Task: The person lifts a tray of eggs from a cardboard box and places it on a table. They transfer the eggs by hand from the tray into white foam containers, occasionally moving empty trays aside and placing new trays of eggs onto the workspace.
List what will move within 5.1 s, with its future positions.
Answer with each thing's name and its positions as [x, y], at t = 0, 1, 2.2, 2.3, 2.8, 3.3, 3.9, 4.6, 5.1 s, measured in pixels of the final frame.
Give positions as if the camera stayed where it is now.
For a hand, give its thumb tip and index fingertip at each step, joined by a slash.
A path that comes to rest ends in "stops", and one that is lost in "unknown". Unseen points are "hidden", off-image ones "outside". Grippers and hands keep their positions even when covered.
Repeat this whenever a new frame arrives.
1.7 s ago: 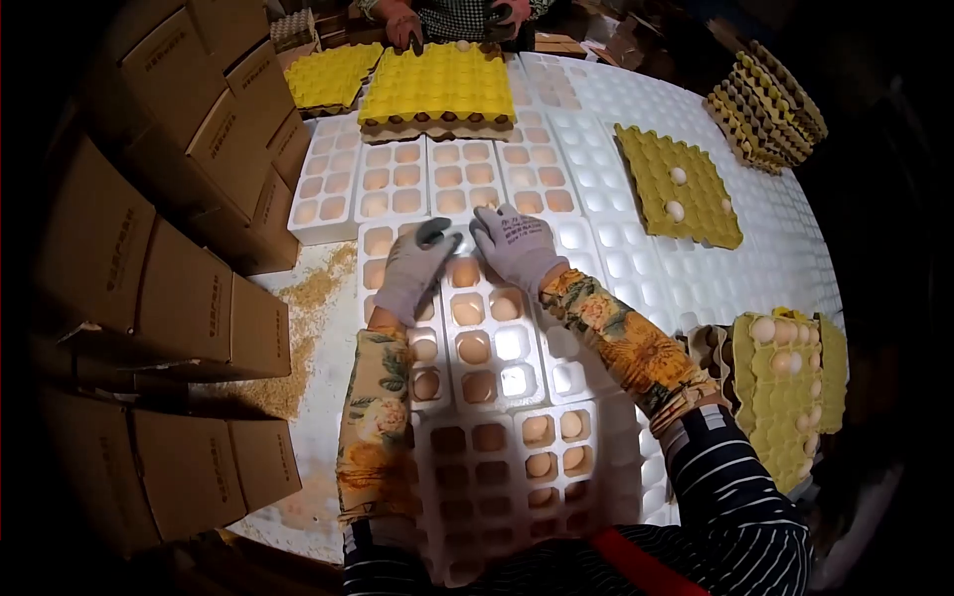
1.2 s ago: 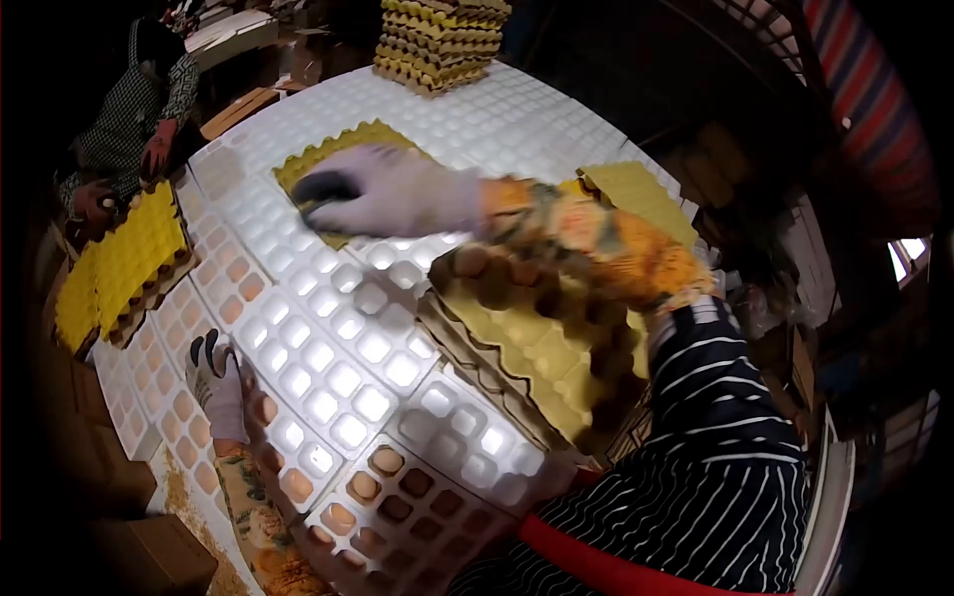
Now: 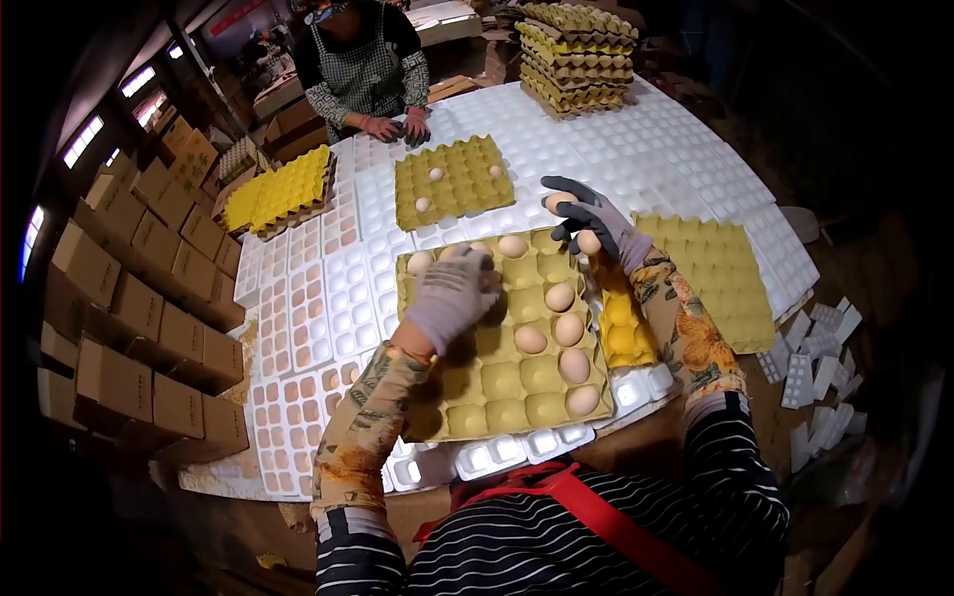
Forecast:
white egg: [464, 221] [443, 163] [459, 181] stops
brown egg: [589, 241] [581, 260] [590, 303] [569, 310] [305, 281] hidden hidden hidden hidden
brown egg: [559, 201] [545, 220] [559, 258] [534, 263] [286, 296] hidden hidden hidden hidden
brown egg: [513, 244] [513, 244] hidden hidden [290, 319] hidden hidden hidden hidden
left hand: [491, 279]/[476, 262] [445, 158]/[438, 156] [443, 262]/[444, 241] [442, 265]/[441, 247] [306, 325]/[296, 316] [304, 314]/[303, 302] [303, 329]/[302, 317] [543, 361]/[544, 321] [618, 421]/[612, 383]
right hand: [554, 211]/[542, 195] [556, 225]/[548, 218] [567, 267]/[548, 257] [543, 277]/[525, 260] [295, 299]/[306, 289] [298, 279]/[305, 271] [286, 230]/[292, 218] [576, 331]/[589, 310] [585, 314]/[580, 290]

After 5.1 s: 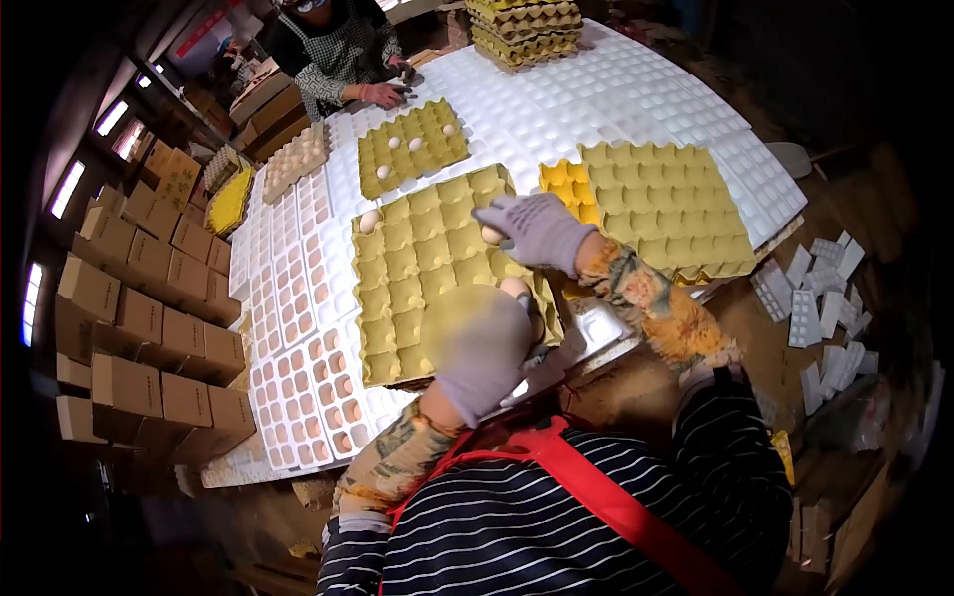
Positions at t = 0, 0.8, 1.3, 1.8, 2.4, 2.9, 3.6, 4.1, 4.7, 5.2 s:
olive green pulp egg tray: [447, 276] [447, 276] [447, 276] [447, 276] [447, 276] [439, 283] [675, 146] [671, 194] [633, 167] [273, 419]
brown egg: [504, 314] [490, 293] [315, 241] hidden hidden hidden hidden hidden hidden hidden
left hand: [537, 344]/[524, 304] [326, 234]/[328, 227] [303, 233]/[307, 223] [290, 309]/[287, 300] [293, 320]/[303, 310] [320, 330]/[310, 295] [523, 164]/[521, 138] [621, 203]/[600, 170] [541, 261]/[501, 206] [287, 483]/[278, 473]
right hand: [504, 242]/[498, 221] [479, 313]/[481, 275] [297, 265]/[303, 236] [303, 280]/[308, 269] [295, 256]/[301, 246] [452, 237]/[475, 218] [723, 213]/[719, 208] [696, 250]/[693, 257] [746, 262]/[747, 238] [382, 362]/[375, 338]

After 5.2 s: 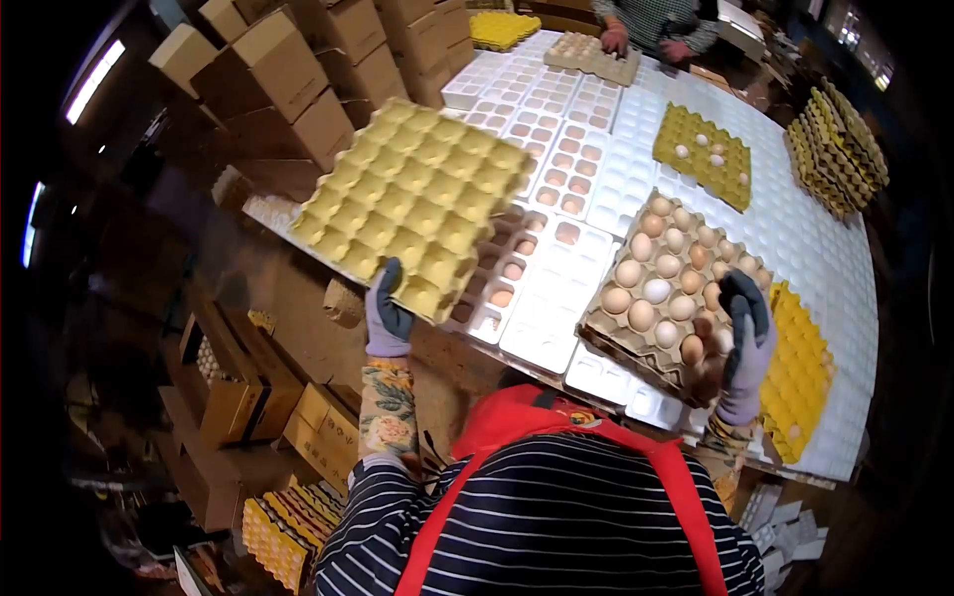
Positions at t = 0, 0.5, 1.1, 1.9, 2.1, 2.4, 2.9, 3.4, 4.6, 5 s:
white egg: [656, 291] [656, 291] [651, 278] [644, 262] [651, 259] [716, 221] [707, 156] stops
left hand: [401, 279]/[398, 261] [560, 282]/[569, 227] [612, 280]/[634, 255] [613, 249]/[619, 203] [601, 201]/[614, 192] [626, 250]/[645, 220] [651, 230]/[662, 208] [663, 221]/[670, 191] [554, 238]/[537, 213] [548, 248]/[545, 229]
right hand: [739, 302]/[735, 276] [627, 310]/[640, 270] [657, 269]/[663, 252] [658, 267]/[668, 243] [675, 257]/[684, 236] [735, 209]/[733, 200] [732, 134]/[728, 135] [707, 230]/[708, 218] [663, 211]/[674, 201] [687, 200]/[684, 195]

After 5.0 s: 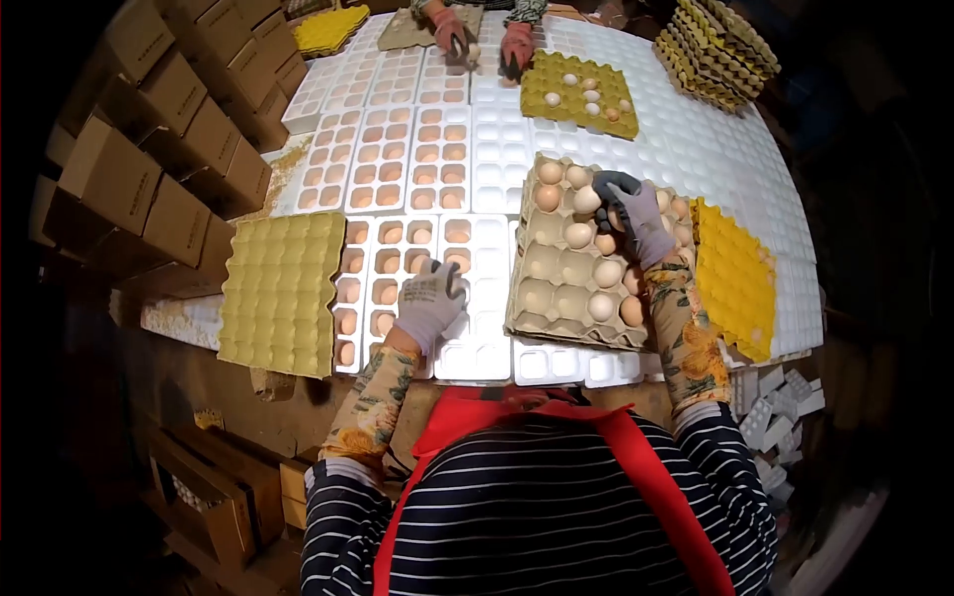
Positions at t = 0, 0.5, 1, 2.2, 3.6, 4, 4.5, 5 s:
pale cream egg: [602, 305] [602, 305] [607, 292] [588, 212] [507, 162] hidden hidden hidden
left hand: [459, 285]/[449, 264] [481, 311]/[479, 278] [630, 308]/[642, 270] [652, 191]/[662, 177] [568, 138]/[571, 119] [578, 171]/[565, 147] [447, 371]/[436, 341] [417, 347]/[418, 327]
right hand: [602, 184]/[594, 176] [588, 244]/[590, 216] [732, 299]/[715, 287] [757, 321]/[734, 309] [790, 355]/[763, 333] [754, 367]/[726, 349] [509, 386]/[520, 361] [532, 368]/[543, 342]

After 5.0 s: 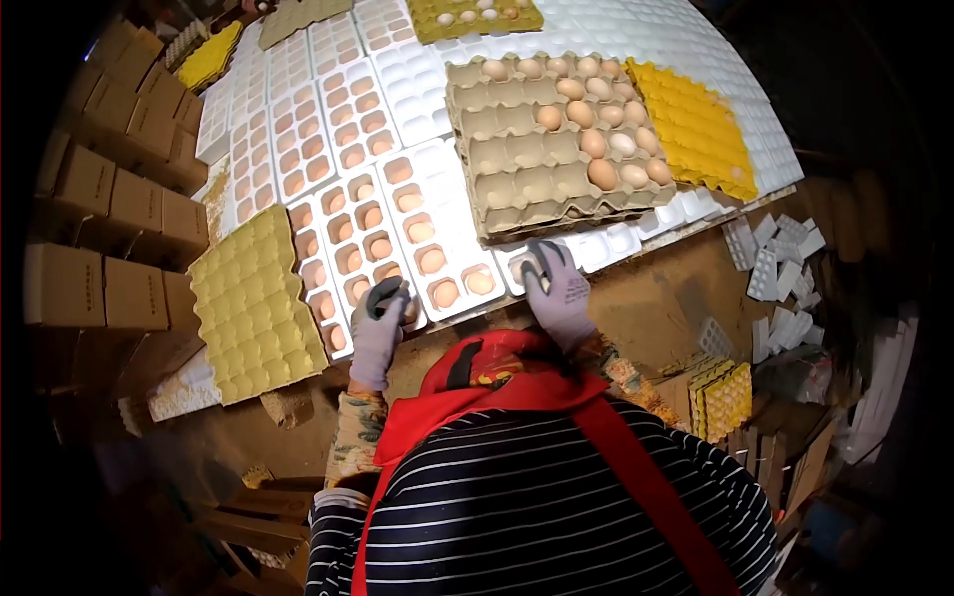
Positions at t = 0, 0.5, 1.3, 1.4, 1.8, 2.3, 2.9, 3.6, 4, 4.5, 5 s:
brown egg: [602, 174] [602, 174] [643, 170] [644, 172] [641, 162] [637, 148] hidden hidden hidden hidden hidden
brown egg: [634, 174] [634, 174] [634, 174] [634, 174] [634, 174] [613, 131] hidden hidden hidden hidden hidden
brown egg: [659, 171] [659, 171] [669, 175] [679, 168] hidden hidden hidden hidden hidden hidden hidden
pale cream egg: [623, 143] [623, 143] [623, 143] [623, 143] [623, 143] [623, 143] [629, 117] hidden hidden hidden hidden
brown egg: hidden hidden hidden hidden hidden hidden hidden [599, 48] [599, 48] [599, 48] [662, 46]
left hand: [403, 301]/[396, 281] [565, 288]/[553, 250] [663, 191]/[668, 139] [666, 181]/[663, 138] [690, 171]/[676, 142] [687, 121]/[676, 102] [656, 85]/[640, 71] [500, 24]/[491, 21] [494, 9]/[486, 9] outside [596, 84]/[587, 57]
right hand: [530, 275]/[532, 243] [613, 260]/[626, 228] [720, 176]/[717, 145] [736, 159]/[726, 136] [705, 154]/[696, 119] [696, 111]/[690, 76] [704, 74]/[698, 61] [552, 17]/[541, 6] [534, 5]/outside outside [654, 7]/[639, 8]

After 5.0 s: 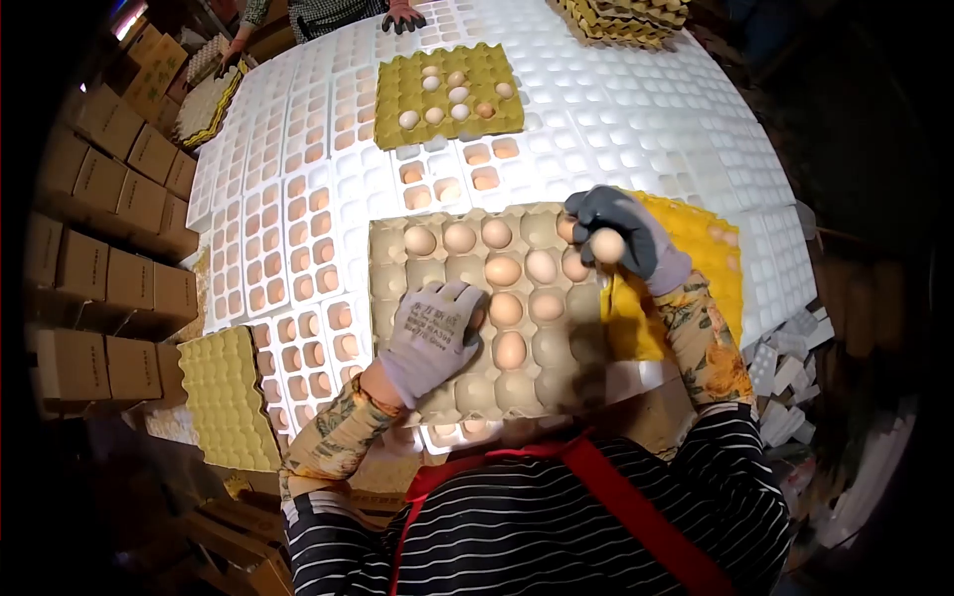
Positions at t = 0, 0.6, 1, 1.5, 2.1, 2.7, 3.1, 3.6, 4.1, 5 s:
brown egg: [475, 314] [407, 332] [427, 345] [455, 361] [415, 355] [378, 347] [328, 358] hidden hidden hidden
brown egg: [508, 350] [508, 350] [515, 353] [466, 322] [429, 316] [396, 311] [336, 324] hidden hidden hidden
brown egg: [502, 270] [502, 270] [502, 270] [502, 270] [511, 274] [361, 289] [309, 310] hidden hidden hidden
brown egg: [607, 246] [610, 231] [611, 222] [613, 211] [543, 140] [574, 278] hidden hidden hidden hidden
brown egg: [541, 267] [584, 274] [581, 225] [575, 169] [537, 133] [509, 108] stops
brown egg: [496, 232] [496, 232] [496, 232] [496, 232] [496, 232] [496, 232] [504, 230] [380, 202] hidden hidden
left hand: [477, 337]/[477, 292] [398, 337]/[421, 315] [519, 403]/[521, 367] [493, 364]/[509, 313] [522, 339]/[524, 289] [322, 307]/[369, 291] [280, 345]/[300, 321] [329, 265]/[320, 247] [285, 209]/[282, 197] [391, 253]/[392, 205]
right hand: [582, 223]/[567, 212] [578, 311]/[562, 276] [574, 333]/[569, 305] [602, 158]/[565, 175] [506, 110]/[493, 109] [517, 263]/[501, 233] [482, 253]/[481, 225] [340, 214]/[344, 189] [309, 188]/[306, 177] [433, 252]/[424, 215]

